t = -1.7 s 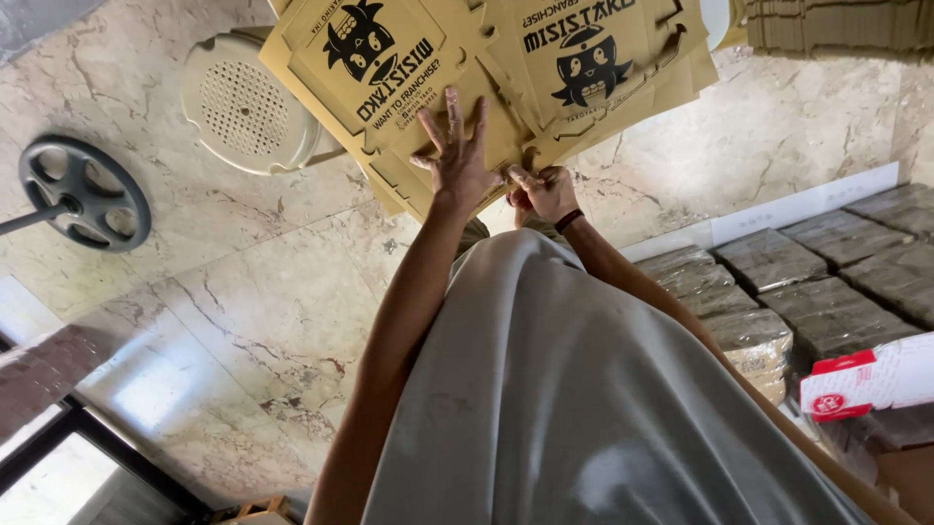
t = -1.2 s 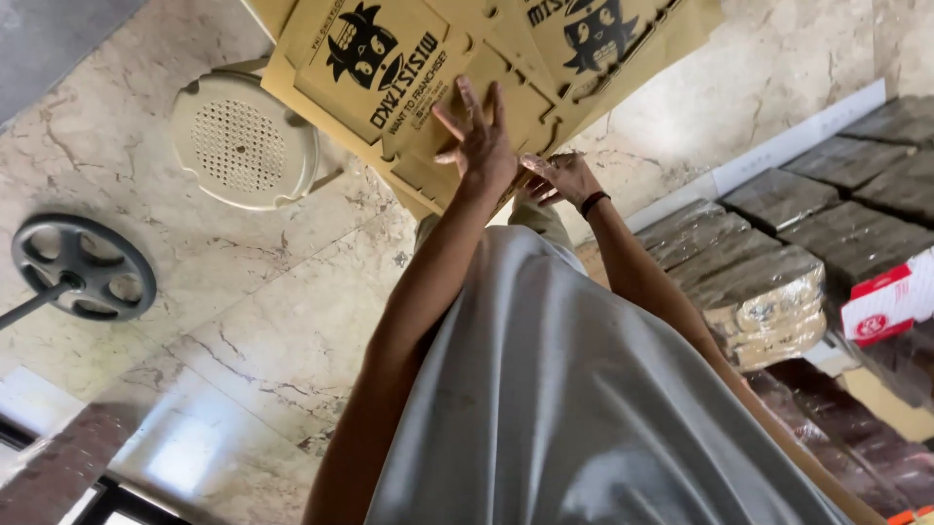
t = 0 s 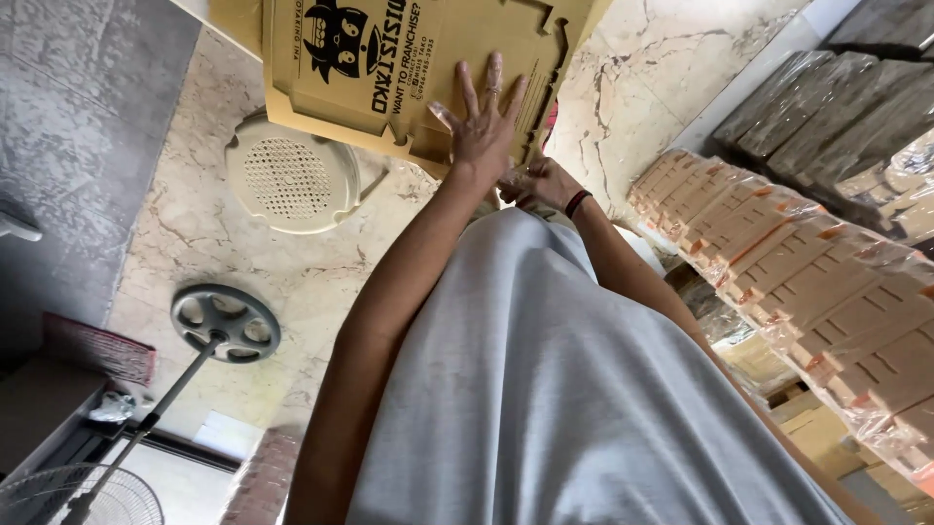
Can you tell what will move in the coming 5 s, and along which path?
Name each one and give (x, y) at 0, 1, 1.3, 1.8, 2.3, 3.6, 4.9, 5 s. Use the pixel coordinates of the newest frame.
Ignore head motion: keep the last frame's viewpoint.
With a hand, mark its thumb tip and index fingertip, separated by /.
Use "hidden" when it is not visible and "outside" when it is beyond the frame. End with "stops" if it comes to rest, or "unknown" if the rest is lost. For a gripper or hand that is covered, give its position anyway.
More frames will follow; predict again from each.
brown die-cut cardboard frame: (430, 44) (421, 51) (420, 53) outside outside outside outside outside
small printed cardboard box blank: (401, 55) (402, 68) (399, 68) (397, 60) (410, 44) (390, 42) (361, 28) (361, 27)
left hand: (476, 135)/(524, 73) (484, 146)/(527, 85) (488, 142)/(528, 86) (488, 136)/(520, 86) (538, 46)/outside (399, 128)/(350, 125) (414, 140)/(382, 111) (420, 142)/(380, 103)
right hand: (511, 184)/(511, 187) (500, 156)/(502, 154) (500, 154)/(493, 179) (498, 167)/(508, 161) (623, 102)/(639, 94) outside outside outside

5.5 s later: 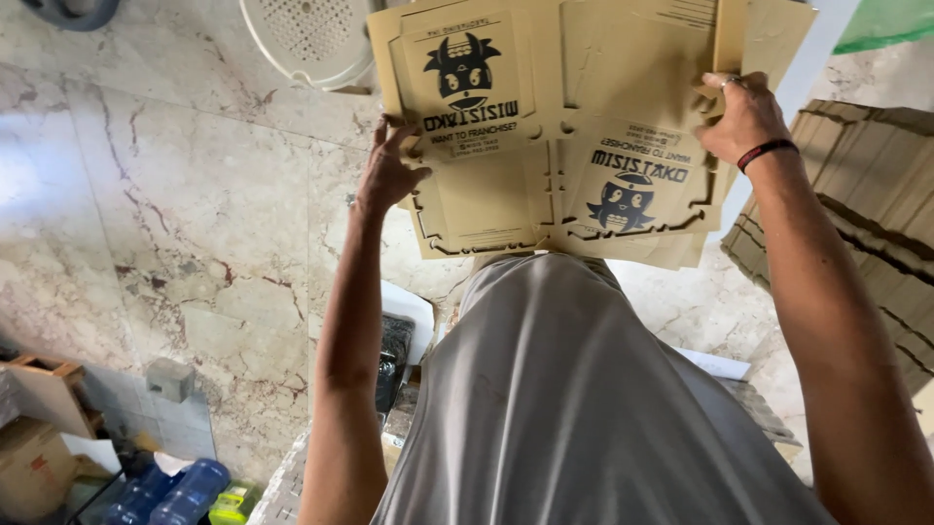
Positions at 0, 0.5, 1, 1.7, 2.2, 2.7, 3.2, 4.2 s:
brown die-cut cardboard frame: (555, 120) (558, 115) (555, 115) (573, 125) (571, 129) (577, 115) (611, 124) (642, 120)
small printed cardboard box blank: (473, 128) (475, 131) (491, 135) stops
left hand: (427, 170)/(422, 126) (403, 144)/(401, 140) (406, 138)/(404, 140) (402, 126)/(413, 146) (410, 146)/(401, 143) (394, 107)/(396, 96) (355, 118)/(351, 104) (440, 107)/(449, 107)
right hand: (707, 127)/(708, 79) (719, 94)/(734, 96) (734, 97)/(754, 113) (754, 133)/(763, 144) (749, 125)/(775, 152) (783, 117)/(809, 139) (933, 152)/outside (853, 154)/(868, 159)

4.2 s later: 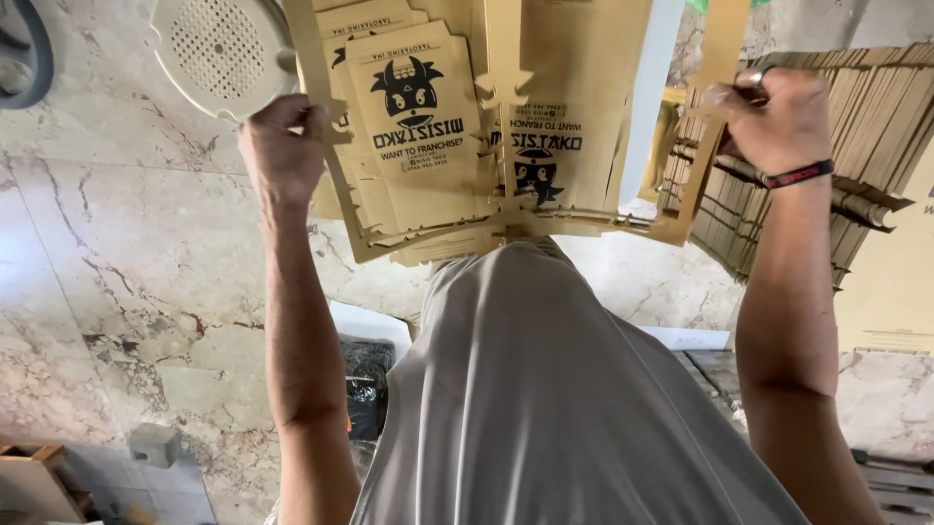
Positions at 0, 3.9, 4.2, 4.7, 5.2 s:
brown die-cut cardboard frame: (505, 90) outside outside outside outside
left hand: (320, 108)/(328, 107) outside outside outside outside
right hand: (707, 93)/(723, 96) outside outside outside outside

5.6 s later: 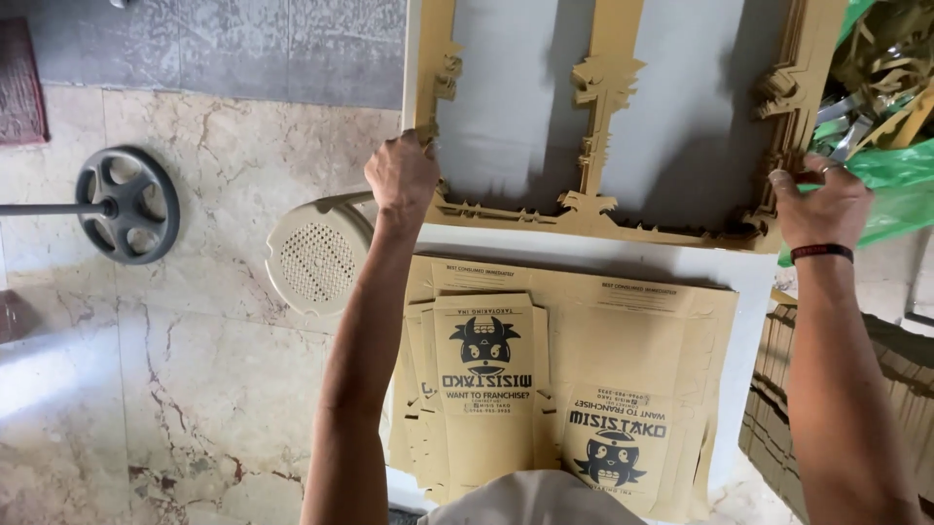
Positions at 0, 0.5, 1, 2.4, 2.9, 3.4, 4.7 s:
brown die-cut cardboard frame: (604, 95) (605, 90) (610, 83) (612, 97) (610, 121) (606, 136) (616, 107)
left hand: (435, 145)/(428, 144) (425, 145)/(422, 139) (432, 134)/(426, 131) (432, 125)/(432, 116) (477, 212)/(448, 130) (457, 221)/(458, 216) (442, 144)/(421, 129)
right hand: (779, 173)/(803, 161) (777, 172)/(802, 165) (786, 178)/(802, 170) (802, 172)/(823, 138) (696, 238)/(727, 182) (714, 246)/(727, 225) (794, 140)/(815, 153)

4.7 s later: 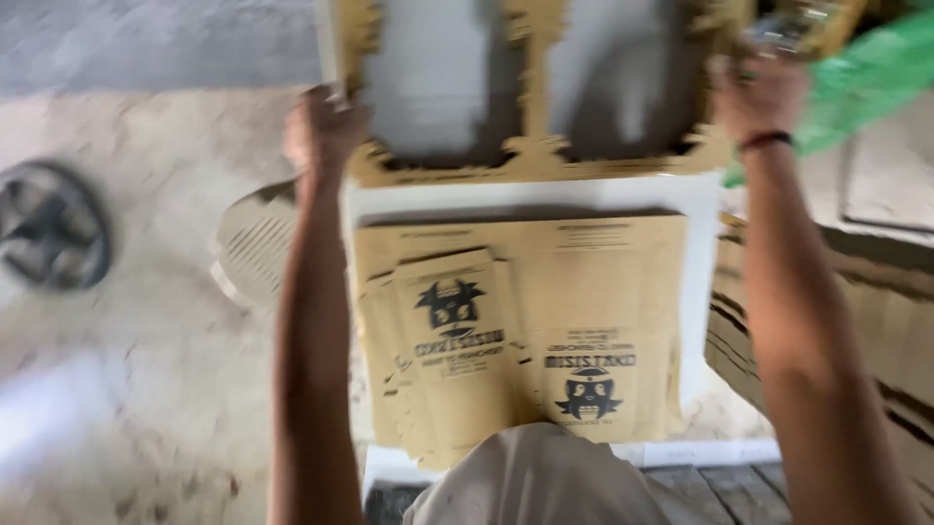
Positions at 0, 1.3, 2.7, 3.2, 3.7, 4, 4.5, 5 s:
brown die-cut cardboard frame: (536, 44) (531, 50) (534, 52) (487, 7) (546, 385) (556, 427) (554, 411) (610, 463)
brown die-cut cardboard frame: hidden hidden (526, 83) (497, 28) (521, 244) outside (621, 465) outside
left hand: (364, 107)/(339, 95) (345, 101)/(344, 100) (342, 80)/(342, 81) outside outside outside/(329, 516) (391, 489)/(380, 465) (429, 397)/(422, 385)
right hand: (714, 57)/(734, 69) (726, 55)/(735, 54) (714, 15)/(713, 22) unknown

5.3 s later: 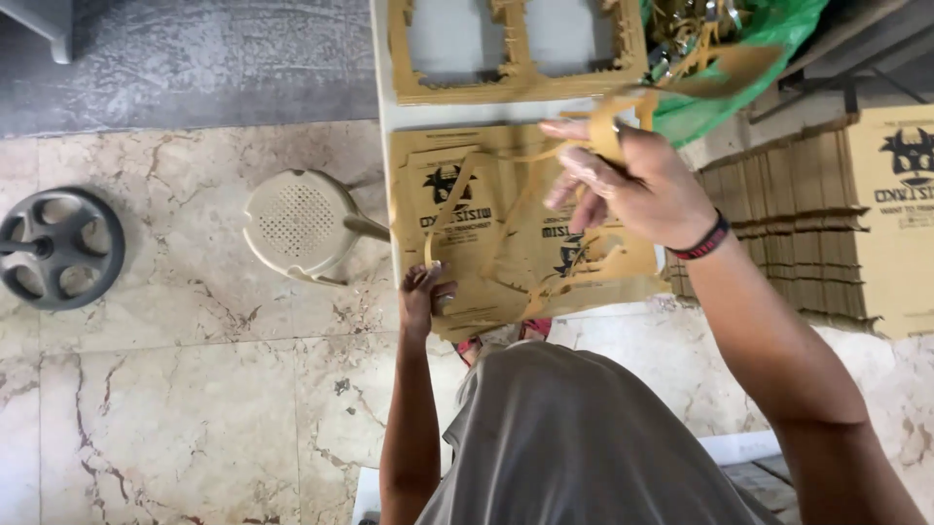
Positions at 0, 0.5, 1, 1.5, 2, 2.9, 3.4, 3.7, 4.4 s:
brown die-cut cardboard frame: (533, 204) (416, 180) (513, 175) (542, 217) (575, 185) (594, 186) (537, 236) (561, 226) (605, 110)
brown die-cut cardboard frame: (547, 197) (420, 148) (495, 124) (580, 156) (575, 157) (572, 166) stops
left hand: (437, 266)/(435, 265) (308, 275)/(295, 258) (334, 243)/(330, 236) (429, 266)/(419, 262) (559, 246)/(581, 241) (538, 237)/(550, 219) (459, 224)/(448, 210) (457, 225)/(444, 206) (442, 123)/(441, 89)
right hand: (570, 157)/(545, 125) (472, 82)/(453, 132) (716, 171)/(693, 143) (648, 247)/(644, 256) (636, 264)/(655, 280) (662, 249)/(667, 250) (648, 286)/(647, 311) (676, 293)/(674, 296) (801, 172)/(792, 175)

